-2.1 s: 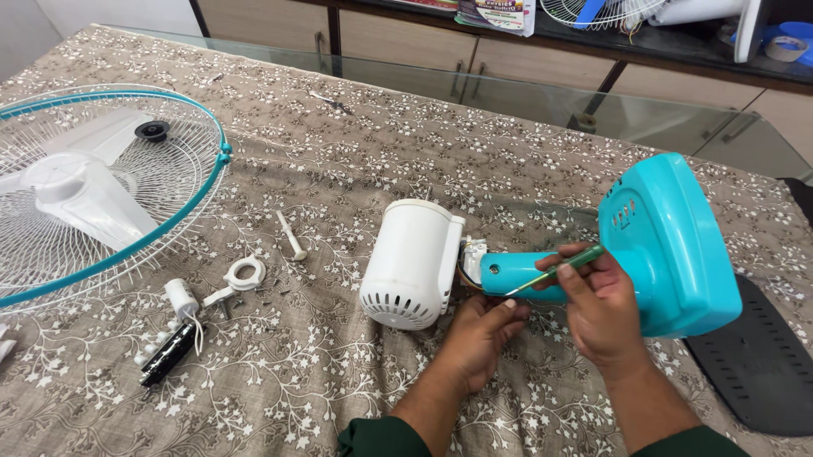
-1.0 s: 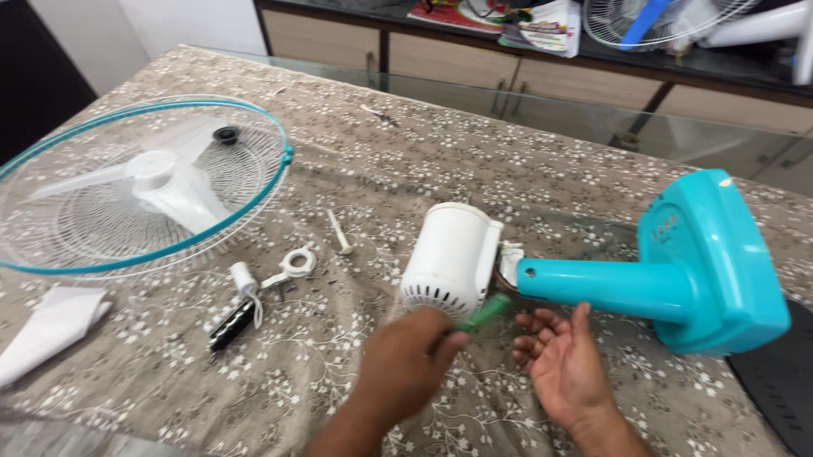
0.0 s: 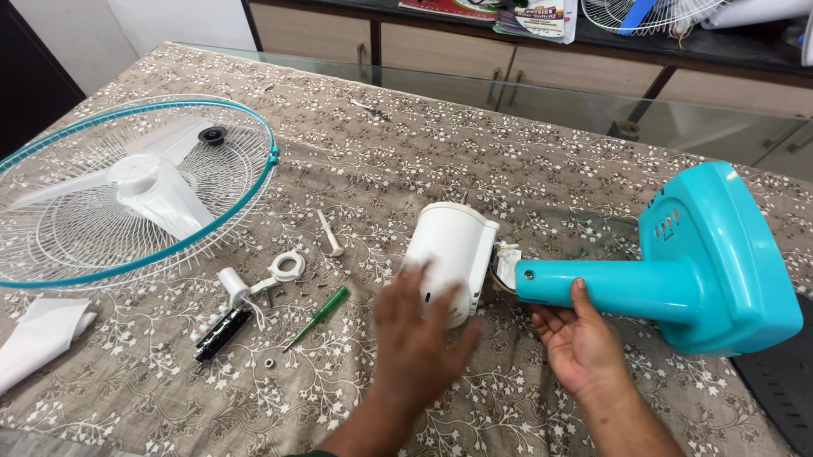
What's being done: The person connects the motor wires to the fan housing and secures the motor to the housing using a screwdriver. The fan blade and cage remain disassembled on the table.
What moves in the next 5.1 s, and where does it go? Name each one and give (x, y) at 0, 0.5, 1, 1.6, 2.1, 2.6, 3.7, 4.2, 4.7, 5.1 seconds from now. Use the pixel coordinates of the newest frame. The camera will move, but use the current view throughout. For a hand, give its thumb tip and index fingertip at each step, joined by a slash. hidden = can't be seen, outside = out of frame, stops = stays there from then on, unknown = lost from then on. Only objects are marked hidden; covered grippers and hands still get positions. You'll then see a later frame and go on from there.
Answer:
white fan motor housing: (450, 260) (450, 260) (450, 260) (450, 260) (450, 260) (450, 260) (440, 253) (455, 264) (501, 288) (529, 293)
turquoise fan base and stand: (691, 273) (691, 273) (691, 273) (685, 255) (686, 266) (687, 270) (752, 285) (733, 285) stops
long metal bolt: (528, 274) (528, 274) (528, 274) (530, 261) hidden hidden hidden (365, 292) stops
left hand: (482, 321)/(454, 285) (514, 352)/(514, 343) (490, 307)/(488, 286) (525, 270)/(533, 249) (527, 264)/(524, 247) (383, 237)/(377, 236) (456, 286)/(380, 241) (466, 305)/(413, 260) (487, 344)/(456, 264) (509, 355)/(501, 277)
right hand: (579, 282)/(558, 284) (563, 297)/(544, 292) (566, 280)/(506, 284) (575, 286)/(522, 280) (565, 283)/(514, 278) (562, 288)/(523, 283) (654, 284)/(646, 277) (563, 313)/(623, 292) (533, 301)/(533, 287) (584, 278)/(552, 268)

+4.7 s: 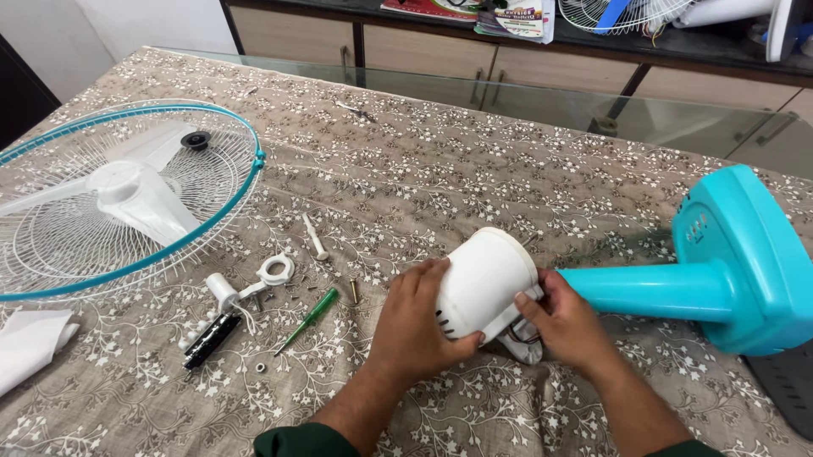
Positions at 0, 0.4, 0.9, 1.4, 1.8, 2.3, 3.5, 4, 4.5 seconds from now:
green screwdriver: (307, 321) (307, 321) (307, 321) (307, 321) (307, 321) (307, 321) (307, 321) (305, 313) (465, 385)
white fan motor housing: (486, 284) (513, 288) (516, 278) (502, 268) (477, 263) (469, 255) stops
left hand: (474, 340)/(441, 262) (495, 350)/(484, 273) (483, 326)/(482, 253) (459, 310)/(456, 244) (462, 312)/(433, 254) (430, 304)/(427, 261) (265, 292)/(262, 281) (296, 324)/(289, 323) (440, 360)/(448, 354)
right hand: (519, 297)/(518, 282) (566, 272)/(536, 263) (540, 331)/(574, 248) (502, 319)/(541, 289) (487, 328)/(506, 290) (487, 322)/(502, 284) (440, 380)/(438, 371) (402, 423)/(402, 413) (479, 384)/(458, 393)

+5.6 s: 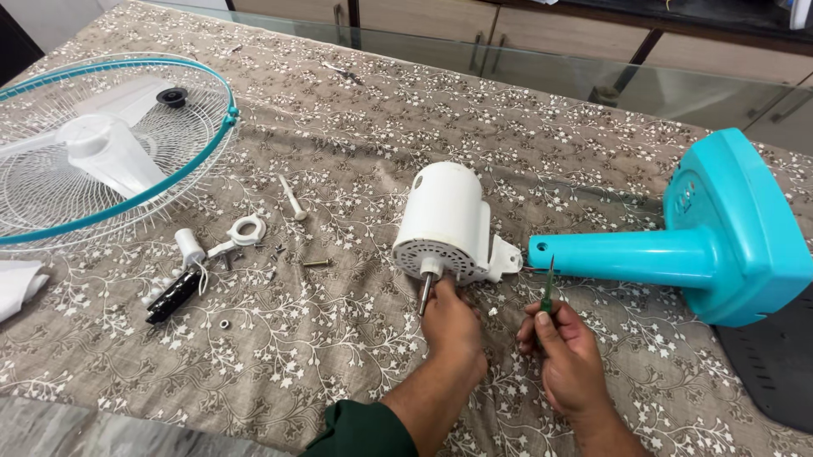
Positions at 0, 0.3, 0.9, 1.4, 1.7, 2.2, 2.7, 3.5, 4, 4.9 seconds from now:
green screwdriver: (547, 301) (551, 299) (525, 295) (457, 309) (456, 311) (464, 306) (462, 307) (461, 306) (459, 303) (470, 291)
tiny white plastic piece: hidden (492, 310) (363, 287) (267, 270) stops
left hand: (446, 279)/(465, 292) (486, 313)/(492, 326) (331, 305)/(317, 289) (441, 256)/(457, 219) (437, 252)/(456, 220) (442, 251)/(455, 217) (443, 252)/(452, 218) (443, 253)/(453, 220) (445, 251)/(453, 221) (431, 265)/(450, 218)
right hand: (542, 316)/(529, 312) (545, 315)/(531, 309) (527, 312)/(511, 315) (467, 310)/(447, 306) (465, 310)/(448, 306) (477, 305)/(453, 306) (475, 305)/(451, 304) (471, 305)/(450, 303) (469, 302)/(450, 302) (466, 297)/(472, 289)

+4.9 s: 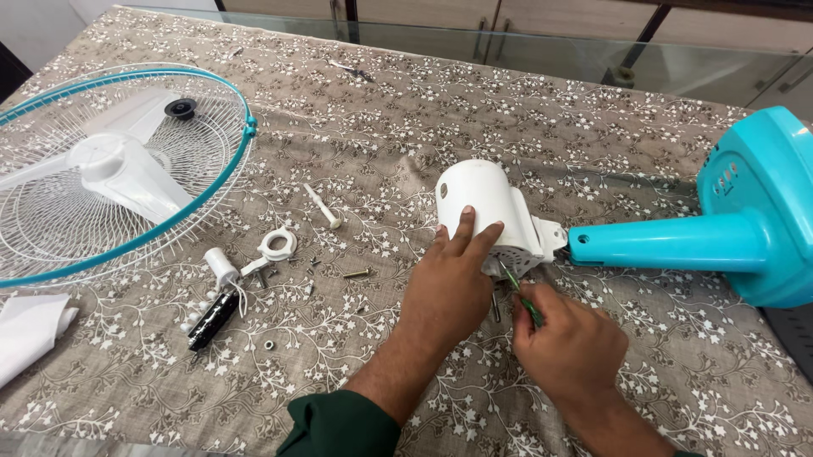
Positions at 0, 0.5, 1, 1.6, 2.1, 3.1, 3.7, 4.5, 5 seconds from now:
green screwdriver: (522, 294) (523, 297) (530, 284) (525, 283) (536, 297) (544, 290) (534, 277) stops
left hand: (480, 271)/(497, 222) (480, 272)/(485, 220) (474, 280)/(484, 221) (505, 278)/(514, 257) (490, 277)/(507, 225) (486, 274)/(498, 226) stops
right hand: (518, 301)/(524, 293) (530, 283)/(521, 305) (521, 285)/(532, 290) (524, 288)/(521, 282) (538, 282)/(519, 281) (543, 273)/(531, 288) (528, 279)/(546, 287) (539, 286)/(538, 272) (530, 281)/(531, 276)

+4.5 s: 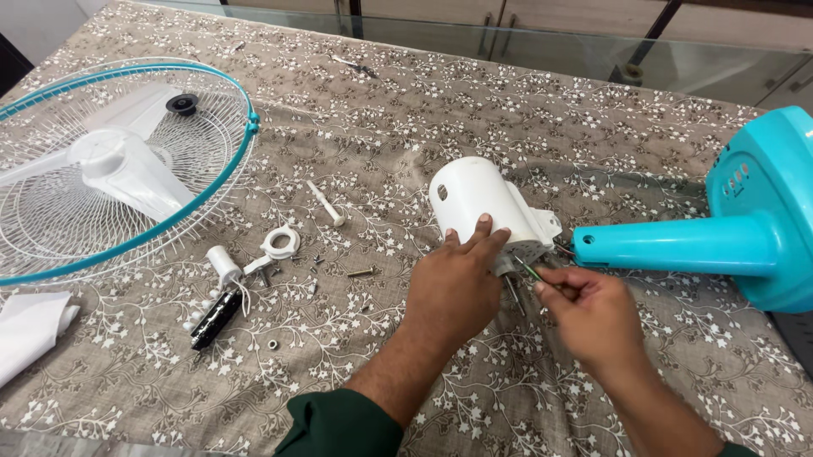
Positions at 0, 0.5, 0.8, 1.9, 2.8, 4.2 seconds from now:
green screwdriver: (544, 282) (539, 280) (538, 288) (541, 279) (525, 270) (547, 266)
left hand: (485, 275)/(502, 230) (484, 276)/(499, 230) (485, 280)/(499, 229) (494, 237)/(499, 222) (499, 207)/(460, 146) (496, 195)/(445, 150)
right hand: (540, 288)/(540, 274) (531, 283)/(532, 278) (539, 277)/(530, 281) (531, 279)/(534, 273) (534, 272)/(529, 280) (538, 267)/(543, 260)

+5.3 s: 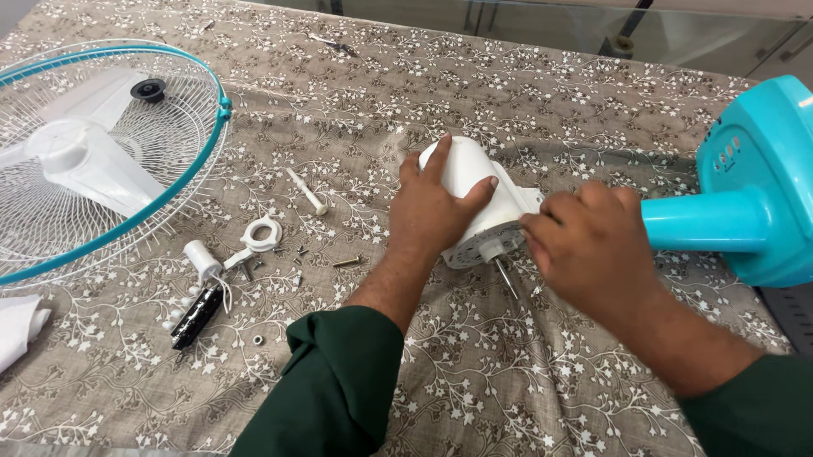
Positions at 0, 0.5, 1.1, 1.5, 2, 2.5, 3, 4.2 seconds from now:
green screwdriver: hidden (521, 228) (527, 233) (534, 241) (542, 251) (526, 271) (525, 266) (526, 279)
right hand: (530, 239)/(524, 226) (532, 234)/(529, 223) (531, 234)/(531, 231) (531, 232)/(533, 225) (534, 256)/(536, 244) (521, 275)/(525, 265) (525, 273)/(528, 266) (523, 263)/(521, 278)

